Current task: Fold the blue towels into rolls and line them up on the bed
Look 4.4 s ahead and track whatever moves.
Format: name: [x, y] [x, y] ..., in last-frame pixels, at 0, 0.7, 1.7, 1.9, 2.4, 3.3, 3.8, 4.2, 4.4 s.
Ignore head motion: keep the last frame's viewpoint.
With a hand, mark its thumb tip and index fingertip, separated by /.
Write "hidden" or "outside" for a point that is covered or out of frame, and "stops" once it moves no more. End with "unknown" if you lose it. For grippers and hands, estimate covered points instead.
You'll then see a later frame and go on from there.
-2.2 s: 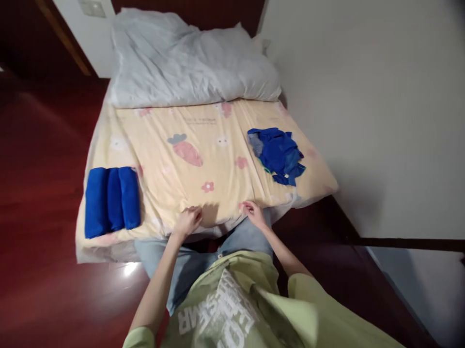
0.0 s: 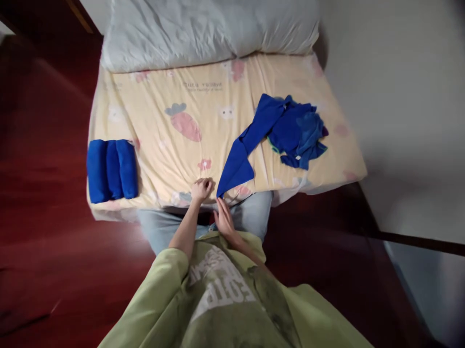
blue towel with white tag: [247, 143] [242, 155] [241, 156] [239, 160] [239, 165] [210, 188] [206, 199] [173, 220] [167, 226]
left hand: [210, 181]/[210, 184] [216, 212]/[212, 200] [206, 213]/[206, 206] [203, 218]/[203, 210] [201, 224]/[201, 213] [148, 254]/[155, 247] [119, 260]/[129, 248] [55, 296]/[66, 288] [28, 310]/[45, 305]
right hand: [216, 209]/[214, 196] [215, 230]/[206, 222] [225, 208]/[225, 201] [225, 206]/[222, 204] [197, 224]/[191, 224] [189, 222]/[182, 218] [184, 238]/[179, 237] [212, 208]/[202, 206] [229, 198]/[219, 193]

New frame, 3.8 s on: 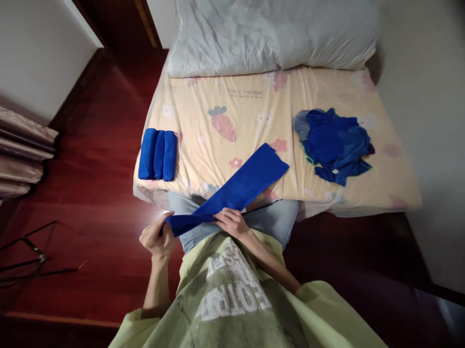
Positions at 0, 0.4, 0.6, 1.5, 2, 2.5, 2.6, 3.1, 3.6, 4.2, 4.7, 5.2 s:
blue towel with white tag: [234, 192] [200, 207] [194, 210] [196, 215] [206, 210] [228, 192] [233, 187] [241, 179] [241, 165] [238, 162] [241, 156] [244, 155]
left hand: [165, 220]/[171, 214] [123, 230]/[128, 229] [108, 233]/[115, 236] [100, 207]/[103, 209] [108, 201]/[109, 200] [133, 169]/[133, 168] [142, 164]/[139, 162] [131, 155]/[132, 160] [158, 131]/[158, 134] [181, 133]/[181, 133] [185, 129]/[185, 129] [191, 130]/[184, 122]
right hand: [213, 220]/[209, 218] [238, 204]/[228, 199] [255, 198]/[245, 191] [299, 206]/[302, 203] [310, 200]/[313, 200] [340, 185]/[338, 183] [344, 180]/[343, 180] [390, 174]/[391, 170] [342, 140]/[342, 140] [298, 139]/[296, 140] [300, 134]/[301, 133] [305, 132]/[306, 133]

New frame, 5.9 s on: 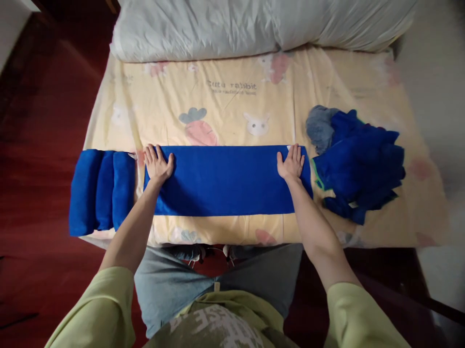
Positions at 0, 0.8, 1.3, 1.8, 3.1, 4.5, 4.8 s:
blue towel with white tag: [227, 180] [225, 180] [227, 181] [227, 179] [227, 192] [226, 184] [229, 185]
left hand: [172, 154]/[157, 144] [166, 189]/[156, 175] [162, 193]/[152, 178] [162, 194]/[153, 180] [137, 226]/[150, 219] [164, 158]/[152, 150] [217, 233]/[219, 213]
right hand: [281, 153]/[293, 144] [286, 185]/[294, 174] [304, 190]/[314, 180] [313, 195]/[318, 185] [313, 227]/[304, 219] [291, 166]/[302, 157] [272, 163]/[274, 149]

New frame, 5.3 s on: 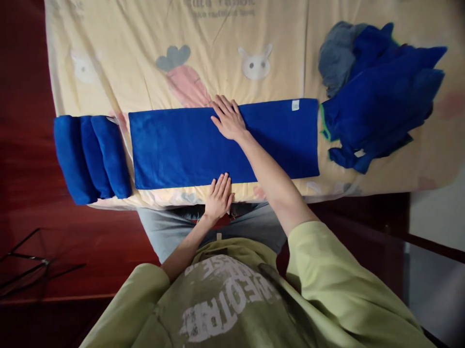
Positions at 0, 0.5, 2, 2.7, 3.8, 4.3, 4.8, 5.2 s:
blue towel with white tag: [225, 144] [224, 144] [191, 202] outside [194, 219] [205, 177] [211, 177] [213, 179]
left hand: [232, 194]/[233, 177] [231, 190]/[228, 187] [93, 234]/[95, 221] unknown
right hand: [212, 118]/[211, 103] [208, 112]/[211, 105] [233, 45]/[254, 20] unknown

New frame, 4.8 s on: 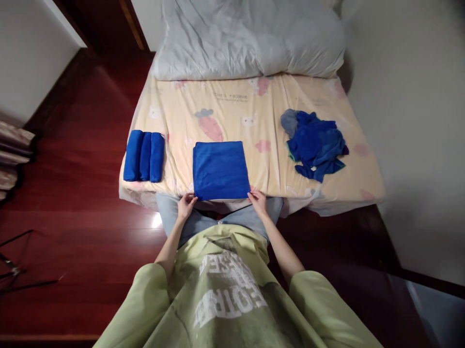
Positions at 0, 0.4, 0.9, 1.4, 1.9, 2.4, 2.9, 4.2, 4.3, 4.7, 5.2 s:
left hand: [198, 196]/[195, 195] [196, 200]/[195, 201] [193, 197]/[195, 198] [194, 150]/[196, 149] [198, 151]/[197, 152] [194, 147]/[194, 148] [198, 196]/[199, 197] [197, 197]/[195, 200] [192, 198]/[191, 200] [197, 177]/[197, 169] [205, 154]/[202, 146]

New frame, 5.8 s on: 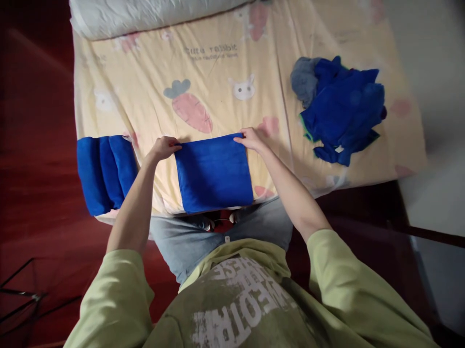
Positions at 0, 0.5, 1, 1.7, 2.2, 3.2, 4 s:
blue towel with white tag: [214, 173] [212, 147] [211, 146] [210, 149] [210, 151] stops
left hand: [183, 145]/[180, 146] [173, 100]/[172, 110] [202, 127]/[194, 117] [198, 178]/[192, 164] [182, 189]/[185, 180] [173, 185]/[175, 182] [175, 179]/[178, 178]
right hand: [232, 139]/[235, 138] [233, 100]/[234, 101] [211, 127]/[213, 114] [230, 177]/[229, 160] [246, 182]/[237, 176] [246, 174]/[244, 176] [247, 174]/[245, 176]

